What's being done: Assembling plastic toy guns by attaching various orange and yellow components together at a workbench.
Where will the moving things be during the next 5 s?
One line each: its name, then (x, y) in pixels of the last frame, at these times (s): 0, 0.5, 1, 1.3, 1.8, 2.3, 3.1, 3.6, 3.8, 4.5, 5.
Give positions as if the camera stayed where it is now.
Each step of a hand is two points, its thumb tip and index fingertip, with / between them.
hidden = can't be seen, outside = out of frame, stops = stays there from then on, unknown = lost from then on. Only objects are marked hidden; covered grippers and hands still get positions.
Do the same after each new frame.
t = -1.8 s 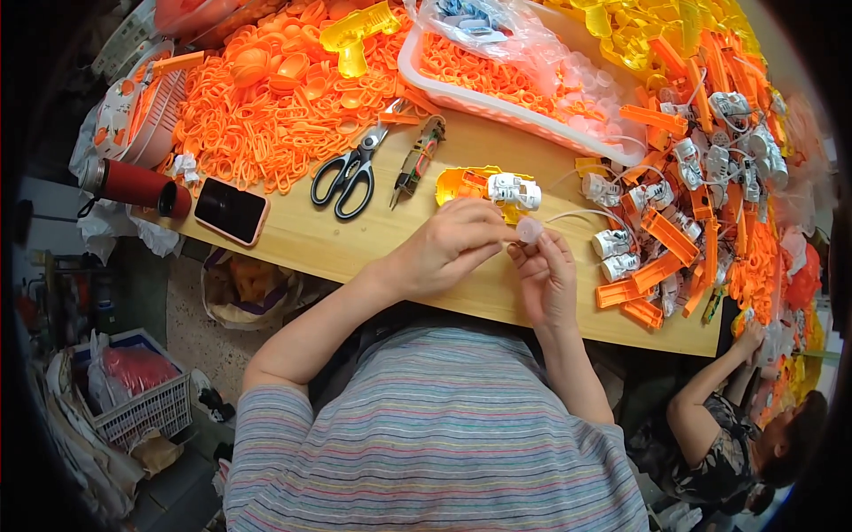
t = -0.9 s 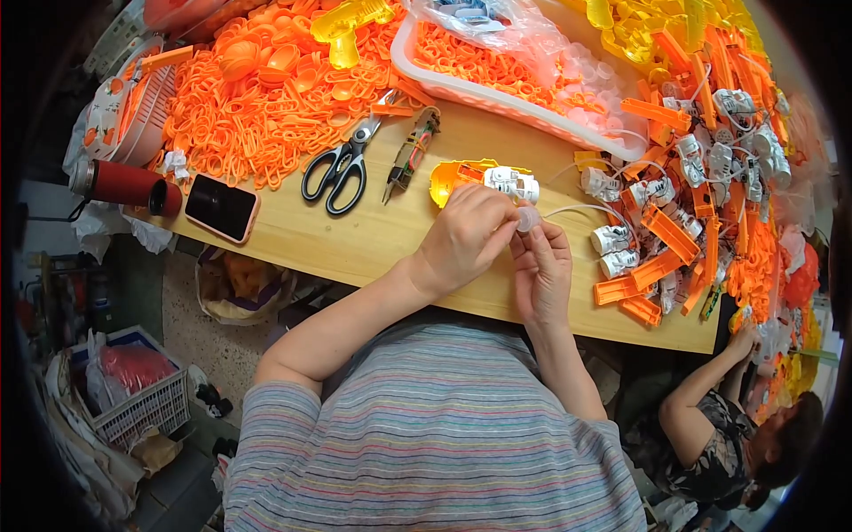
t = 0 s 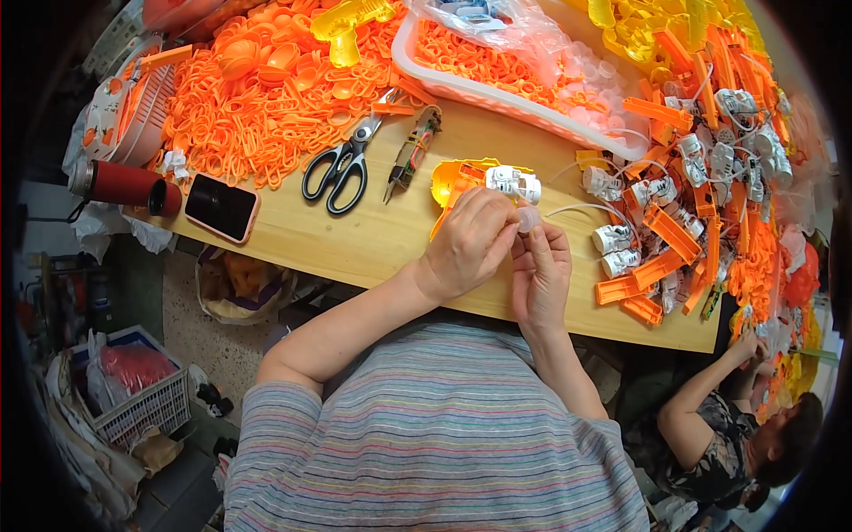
small translucent round cap: (527, 219) (506, 240) (510, 244) (506, 230) (499, 208) (487, 207) (511, 203) (512, 203) (513, 205) (500, 201) (508, 208)
left hand: (513, 230)/(512, 217) (499, 256)/(513, 231) (506, 243)/(506, 235) (506, 251)/(512, 230) (498, 224)/(507, 193) (488, 217)/(496, 196) (502, 209)/(514, 191) (508, 209)/(510, 196) (508, 212)/(512, 199) (488, 210)/(496, 194) (495, 215)/(503, 205)
right hand: (539, 229)/(539, 222) (515, 253)/(514, 244) (507, 243)/(511, 240) (516, 245)/(522, 250) (561, 221)/(571, 190) (533, 215)/(514, 173) (526, 212)/(506, 170) (526, 211)/(505, 169) (526, 212)/(505, 172) stops

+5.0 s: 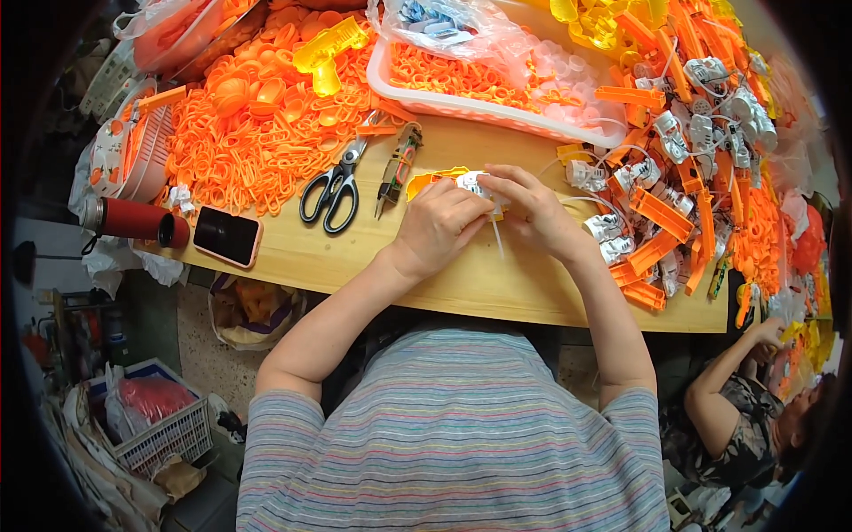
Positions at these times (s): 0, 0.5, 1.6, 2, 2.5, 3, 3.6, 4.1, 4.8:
toy gun body with white motor and orange grip insert: (459, 180) (455, 178) (452, 177) (424, 181) (458, 202) (455, 196) (456, 198) (446, 205) (444, 206)
left hand: (482, 220)/(488, 209) (483, 221)/(487, 215) (479, 211)/(488, 203) (482, 217)/(489, 209) (453, 220)/(460, 203) (466, 241)/(471, 221) (470, 244)/(477, 219) (385, 262)/(399, 248) (383, 273)/(389, 259)
right hand: (512, 215)/(481, 180) (508, 215)/(479, 181) (501, 208)/(474, 177) (502, 211)/(475, 180) (490, 231)/(476, 189) (489, 231)/(479, 190) (490, 232)/(480, 192) (494, 224)/(485, 184) outside

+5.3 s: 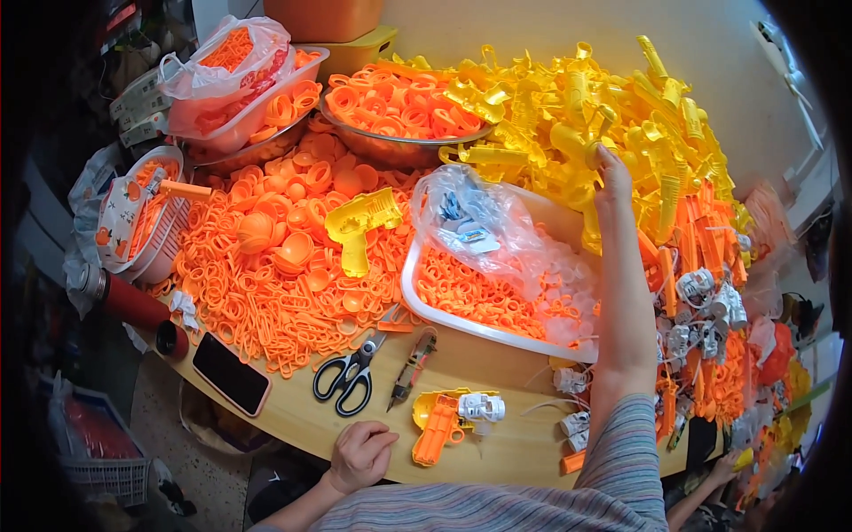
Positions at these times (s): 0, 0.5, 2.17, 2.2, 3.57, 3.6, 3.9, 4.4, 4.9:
toy gun body with white motor and orange grip insert: (450, 412) (450, 412) (450, 423) (449, 422) (450, 419) (450, 419) (460, 433) (462, 440) (481, 447)
yellow gun shell half: (575, 146) (582, 178) (481, 442) (480, 441) (476, 428) (476, 429) (487, 448) (492, 458) (499, 477)
left hand: (385, 443)/(393, 439) (387, 435)/(393, 433) (452, 423)/(458, 384) (452, 422)/(459, 384) (456, 424)/(465, 387) (457, 426)/(466, 388) (458, 439)/(468, 399) (451, 448)/(464, 408) (456, 460)/(464, 429)
right hand: (595, 146)/(592, 146) (618, 187)/(609, 187) (505, 418)/(506, 403) (505, 418)/(506, 403) (506, 410)/(503, 395) (508, 408)/(505, 394) (521, 414)/(497, 400) (511, 424)/(497, 409) (471, 464)/(505, 425)

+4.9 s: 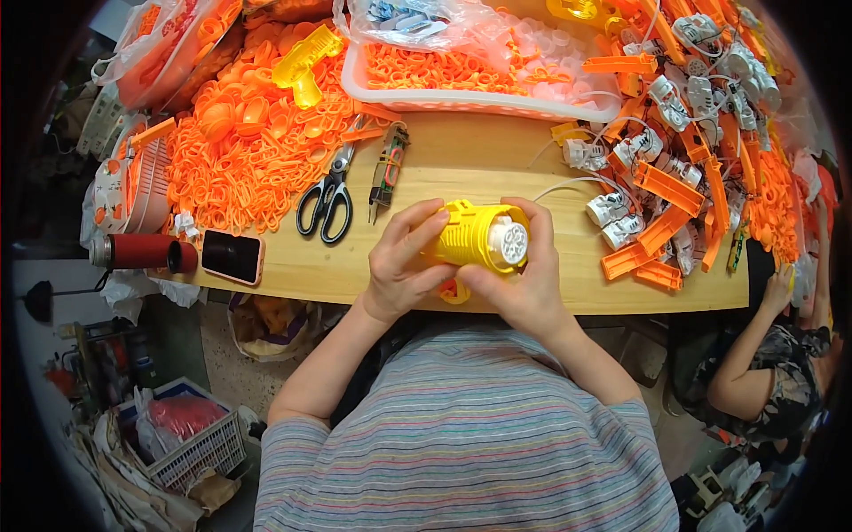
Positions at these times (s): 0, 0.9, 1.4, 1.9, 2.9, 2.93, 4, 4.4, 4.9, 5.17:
toy gun body with white motor and orange grip insert: (477, 237) (480, 247) (477, 243) (476, 239) (475, 245) (475, 245) (493, 240) (488, 246) (485, 253) (485, 256)
yellow gun shell half: (463, 239) (458, 250) (465, 249) (466, 248) (463, 252) (463, 252) (496, 257) (491, 262) (487, 271) (488, 272)
left hand: (458, 266)/(449, 216) (464, 279)/(447, 230) (464, 273)/(450, 226) (465, 276)/(451, 217) (468, 280)/(459, 222) (468, 280)/(458, 221) (485, 274)/(479, 225) (484, 285)/(462, 233) (476, 297)/(452, 247) (481, 301)/(455, 249)
right hand: (466, 260)/(501, 204) (451, 276)/(494, 212) (492, 261)/(502, 208) (487, 257)/(504, 204) (486, 261)/(506, 207) (490, 258)/(506, 207) (496, 269)/(535, 213) (503, 279)/(540, 214) (495, 293)/(528, 221) (502, 290)/(525, 218)

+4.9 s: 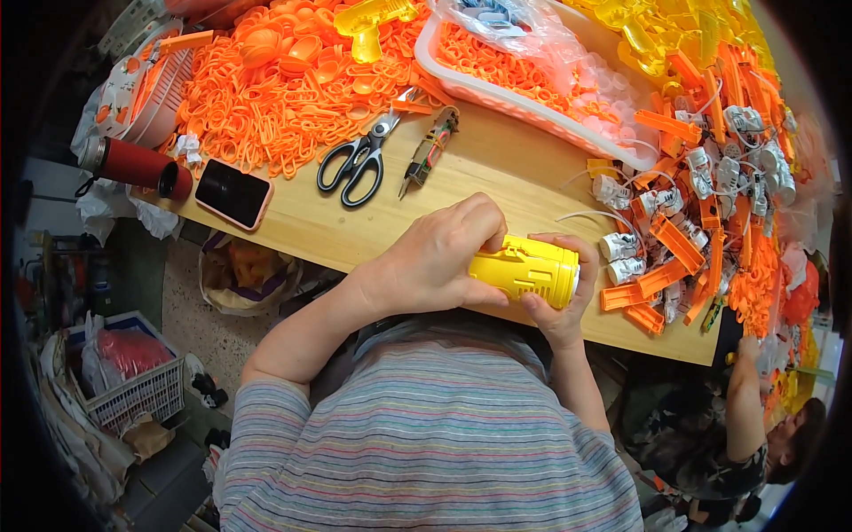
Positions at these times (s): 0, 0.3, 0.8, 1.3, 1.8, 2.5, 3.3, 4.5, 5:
toy gun body with white motor and orange grip insert: (516, 258) (515, 260) (512, 257) (528, 246) (533, 241) (529, 242) (527, 250) (485, 228) (540, 262)
yellow gun shell half: (514, 275) (514, 276) (510, 277) (524, 272) (528, 268) (523, 266) (522, 270) (479, 247) (539, 280)
left hand: (497, 297)/(491, 244) (500, 302)/(492, 246) (479, 224)/(489, 231) (513, 298)/(522, 230) (518, 294)/(520, 230) (516, 294)/(514, 229) (516, 256)/(516, 220) (380, 133)/(427, 177) (523, 264)/(529, 212)
right hand: (515, 298)/(560, 238) (522, 296)/(557, 235) (519, 301)/(562, 244) (537, 290)/(590, 228) (539, 263)/(586, 240) (532, 264)/(596, 222) (511, 293)/(564, 239) (514, 277)/(519, 239) (508, 291)/(549, 240)

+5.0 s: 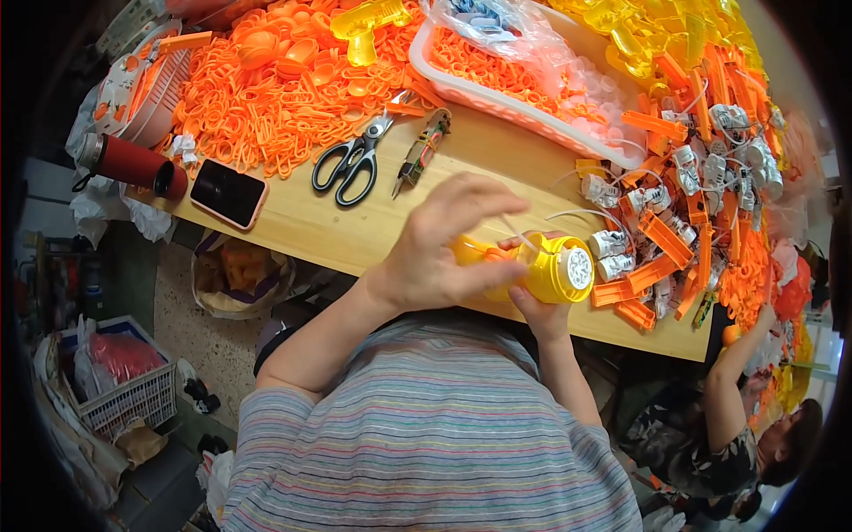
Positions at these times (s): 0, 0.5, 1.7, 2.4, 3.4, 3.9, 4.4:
toy gun body with white motor and orange grip insert: (530, 258) (530, 262) (529, 247) (513, 238) (518, 247) (551, 283) (496, 275)
yellow gun shell half: (530, 275) (527, 281) (528, 263) (517, 250) (523, 258) (553, 295) (497, 284)
orange nozzle ring: hidden hidden hidden hidden (396, 122) (454, 220) (495, 223)
left hand: (514, 258)/(518, 207) (514, 292)/(530, 240) (492, 271)/(492, 239) (318, 42)/(310, 35) (383, 112)/(391, 97) (458, 227)/(465, 192) (492, 244)/(509, 204)
right hand: (499, 287)/(538, 237) (491, 296)/(522, 248) (539, 265)/(553, 213) (525, 235)/(535, 201) (534, 233)/(539, 202) (553, 269)/(565, 233) (479, 290)/(490, 235)

